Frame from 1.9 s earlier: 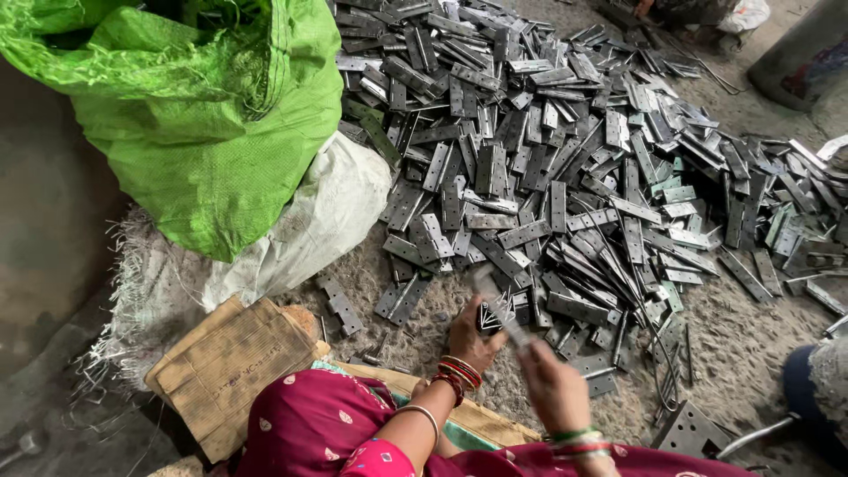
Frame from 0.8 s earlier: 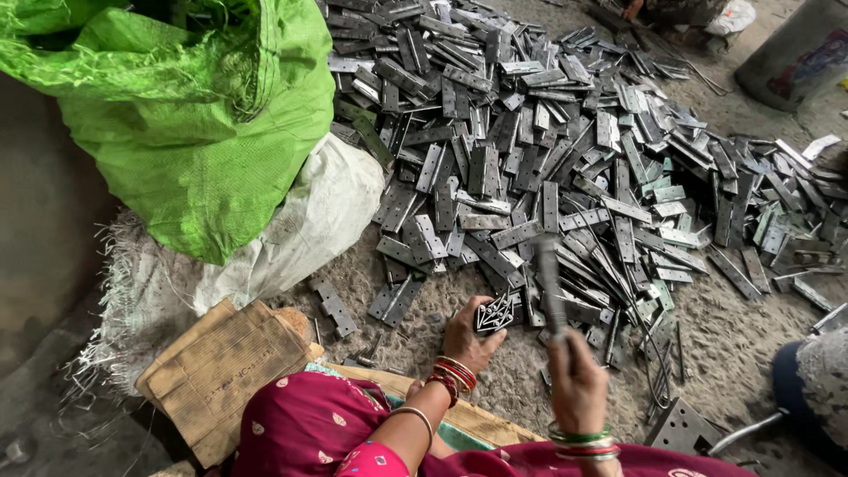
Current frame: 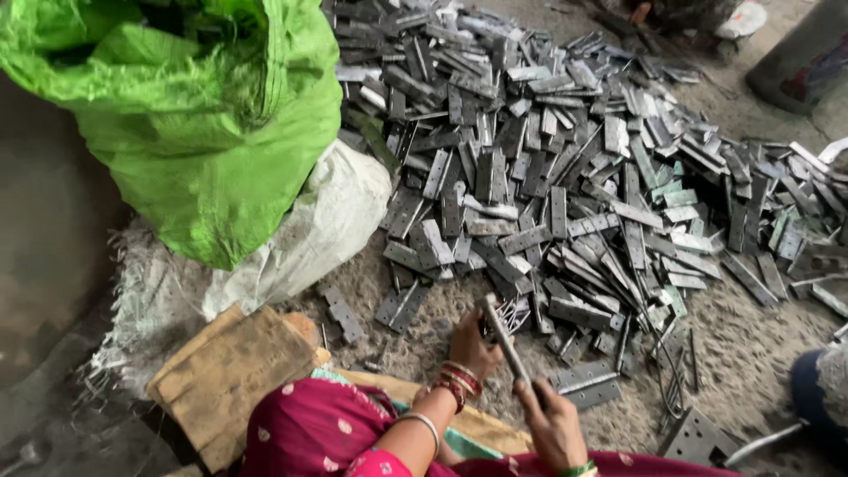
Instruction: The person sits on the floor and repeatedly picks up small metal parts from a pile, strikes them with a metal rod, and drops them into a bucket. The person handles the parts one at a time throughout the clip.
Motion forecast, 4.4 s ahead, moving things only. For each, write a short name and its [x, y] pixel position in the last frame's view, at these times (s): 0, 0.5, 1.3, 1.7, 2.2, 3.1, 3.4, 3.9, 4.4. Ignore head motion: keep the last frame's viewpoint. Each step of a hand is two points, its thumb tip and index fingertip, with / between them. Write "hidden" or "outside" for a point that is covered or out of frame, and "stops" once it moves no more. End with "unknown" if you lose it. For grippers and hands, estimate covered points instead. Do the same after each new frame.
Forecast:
metal striking rod: [509, 347] [526, 332] [547, 338] [519, 354] [537, 357] hidden hidden [593, 356] [593, 356]
bundle of steel hinges: [498, 322] [498, 318] [504, 319] [473, 304] [477, 329] [509, 356] [517, 361] [733, 404] outside
left hand: [511, 330]/[496, 302] [511, 332]/[496, 305] [510, 333]/[496, 304] [493, 316]/[476, 296] [476, 302]/[461, 306] [512, 334]/[511, 336] [513, 339]/[518, 341] [552, 334]/[557, 338] [549, 333]/[550, 331]
right hand: [522, 380]/[517, 384] [539, 372]/[531, 376] [551, 370]/[555, 382] [524, 385]/[538, 388] [510, 377]/[507, 369] [549, 373]/[530, 366] [546, 385]/[524, 381] unknown

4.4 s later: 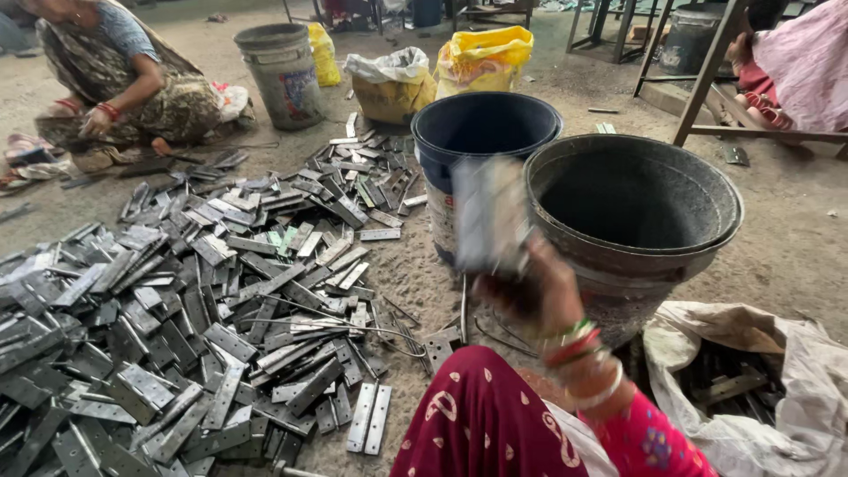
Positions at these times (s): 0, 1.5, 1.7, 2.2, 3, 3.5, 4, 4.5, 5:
left hand: [296, 437]/[302, 429] outside outside outside outside outside outside outside outside
right hand: [526, 259]/[501, 257] [341, 394]/[334, 367] [332, 404]/[338, 388] outside/[306, 471] [278, 468]/outside [295, 426]/[302, 397] [291, 418]/[298, 419] outside [286, 465]/[291, 475]

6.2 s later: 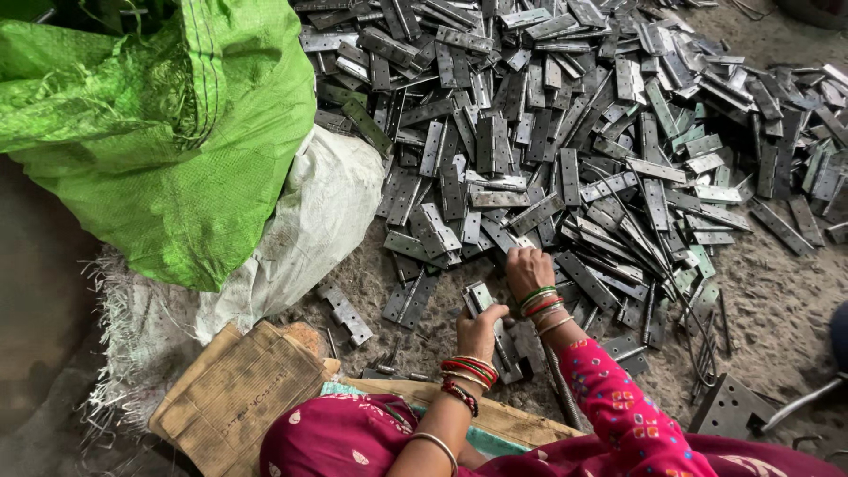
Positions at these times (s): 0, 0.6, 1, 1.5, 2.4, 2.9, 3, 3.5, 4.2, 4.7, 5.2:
bundle of steel hinges: [492, 329] [487, 330] [482, 323] [479, 320] [493, 337] [493, 338] [493, 336] [501, 345] [500, 344] [498, 339] [511, 348]
left hand: [501, 304]/[500, 307] [503, 305]/[495, 317] [498, 303]/[495, 311] [493, 299]/[487, 310] [507, 314]/[500, 312] [508, 316]/[500, 318] [507, 310]/[496, 324] [511, 315]/[483, 317] [511, 316]/[496, 317] [508, 306]/[475, 328] [528, 322]/[492, 323]
right hand: [515, 258]/[519, 256] [522, 350]/[514, 340] [503, 284]/[528, 283] [505, 278]/[520, 275] [588, 306]/[608, 296] [603, 298]/[605, 297] [597, 305]/[593, 302] [568, 320]/[582, 321] [587, 319]/[608, 324] [580, 315]/[572, 326] [548, 344]/[540, 340]

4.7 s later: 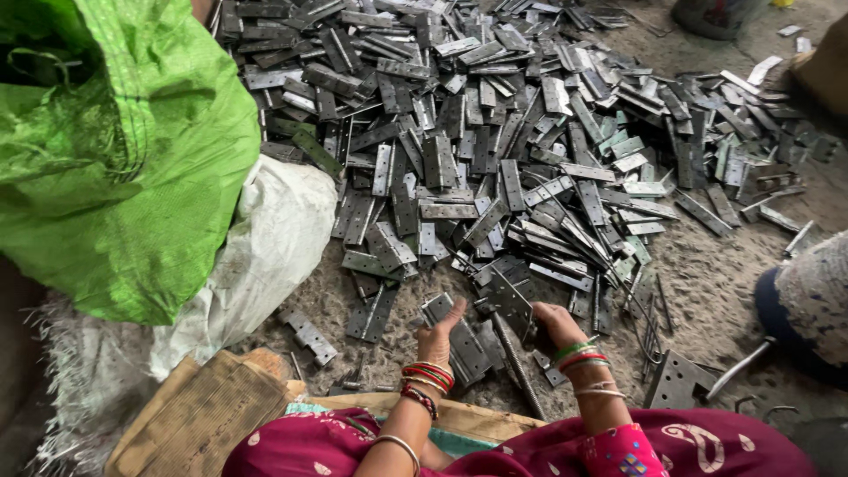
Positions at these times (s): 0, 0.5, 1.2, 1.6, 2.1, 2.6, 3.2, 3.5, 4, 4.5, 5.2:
metal striking rod: [518, 366] [518, 366] [518, 366] [518, 366] [518, 366] [518, 366] [518, 366] [541, 354] [574, 323] [552, 361] [526, 351]
bundle of steel hinges: [456, 339] [466, 345] [460, 338] [457, 342] [463, 347] [468, 340] [472, 321] [477, 326] [480, 328] [481, 328] [485, 334]
left hand: [460, 306]/[435, 333] [478, 317]/[448, 325] [466, 310]/[460, 343] [462, 310]/[459, 338] [466, 307]/[443, 329] [481, 320]/[473, 320] [498, 330]/[479, 314] [501, 336]/[480, 313] [501, 336]/[483, 309] [503, 340]/[484, 318] [503, 343]/[490, 319]
right hand: [526, 307]/[522, 319] [497, 336]/[492, 333] [467, 357]/[490, 340] [469, 360]/[493, 343] [511, 325]/[519, 325] [507, 329]/[513, 328] [518, 339]/[534, 340] [510, 370]/[519, 360] [542, 335]/[545, 337] [533, 365]/[536, 351] [529, 377]/[531, 365]

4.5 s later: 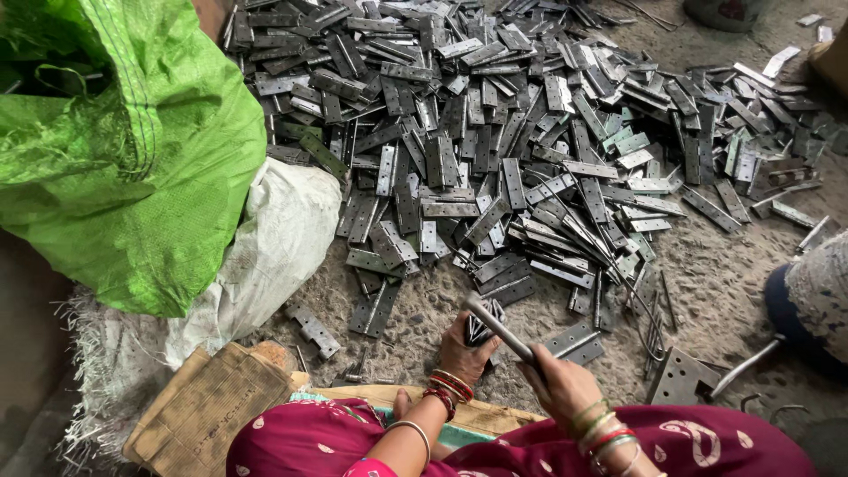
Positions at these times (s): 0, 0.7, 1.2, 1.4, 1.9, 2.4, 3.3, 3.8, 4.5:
metal striking rod: [501, 331] [500, 336] [487, 340] [519, 304] [517, 340] [534, 369] stops
bundle of steel hinges: [482, 323] [485, 328] [485, 325] [486, 326] [482, 325] [486, 345] [655, 345] outside hidden
left hand: [503, 335]/[485, 313] [502, 337]/[490, 314] [501, 335]/[489, 308] [505, 338]/[490, 311] [502, 335]/[487, 311] [486, 329]/[489, 325] [446, 285]/[477, 309] unknown
right hand: [530, 357]/[533, 343] [527, 370]/[530, 358] [519, 372]/[520, 354] [536, 349]/[537, 336] [527, 361]/[541, 361] [516, 351]/[513, 351] [691, 374]/[666, 363] outside [571, 348]/[559, 332]

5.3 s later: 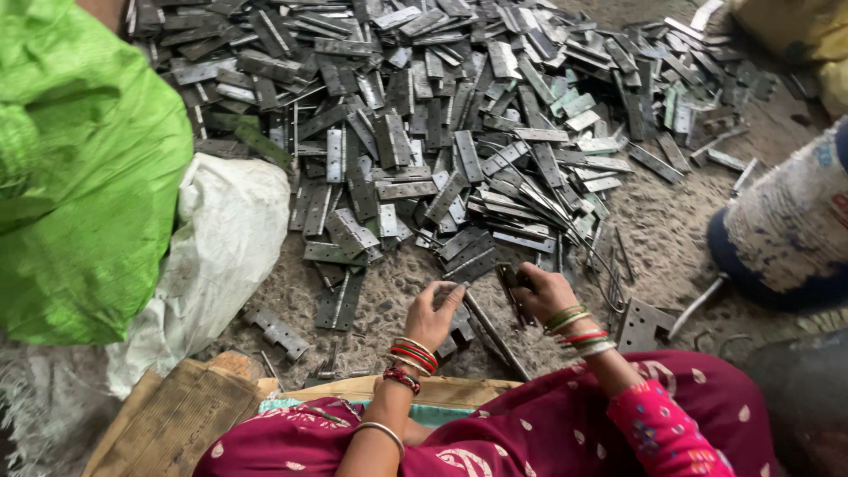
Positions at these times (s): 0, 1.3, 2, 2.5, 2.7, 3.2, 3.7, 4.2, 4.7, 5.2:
small stack of steel hinges: [511, 291] [424, 296] [418, 294] [424, 302] [428, 303] [430, 301] [424, 294] [419, 291] [409, 289] [412, 288]
steel hinge: hidden [466, 261] [458, 296] [458, 300] [461, 284] hidden hidden hidden hidden hidden
left hand: [461, 289]/[458, 289] [427, 279]/[432, 297] [436, 281]/[428, 294] [432, 286]/[417, 302] [436, 278]/[433, 290] [436, 292]/[434, 291] [432, 288]/[429, 287] [428, 276]/[431, 282] [418, 274]/[416, 275] [422, 275]/[422, 278]
right hand: [515, 293]/[519, 283] [482, 280]/[481, 269] [468, 317]/[478, 308] [473, 291]/[469, 294] [482, 282]/[474, 281] [469, 270]/[469, 239] [463, 254]/[457, 244] [483, 253]/[483, 238] [474, 324]/[469, 297] [464, 327]/[468, 302]

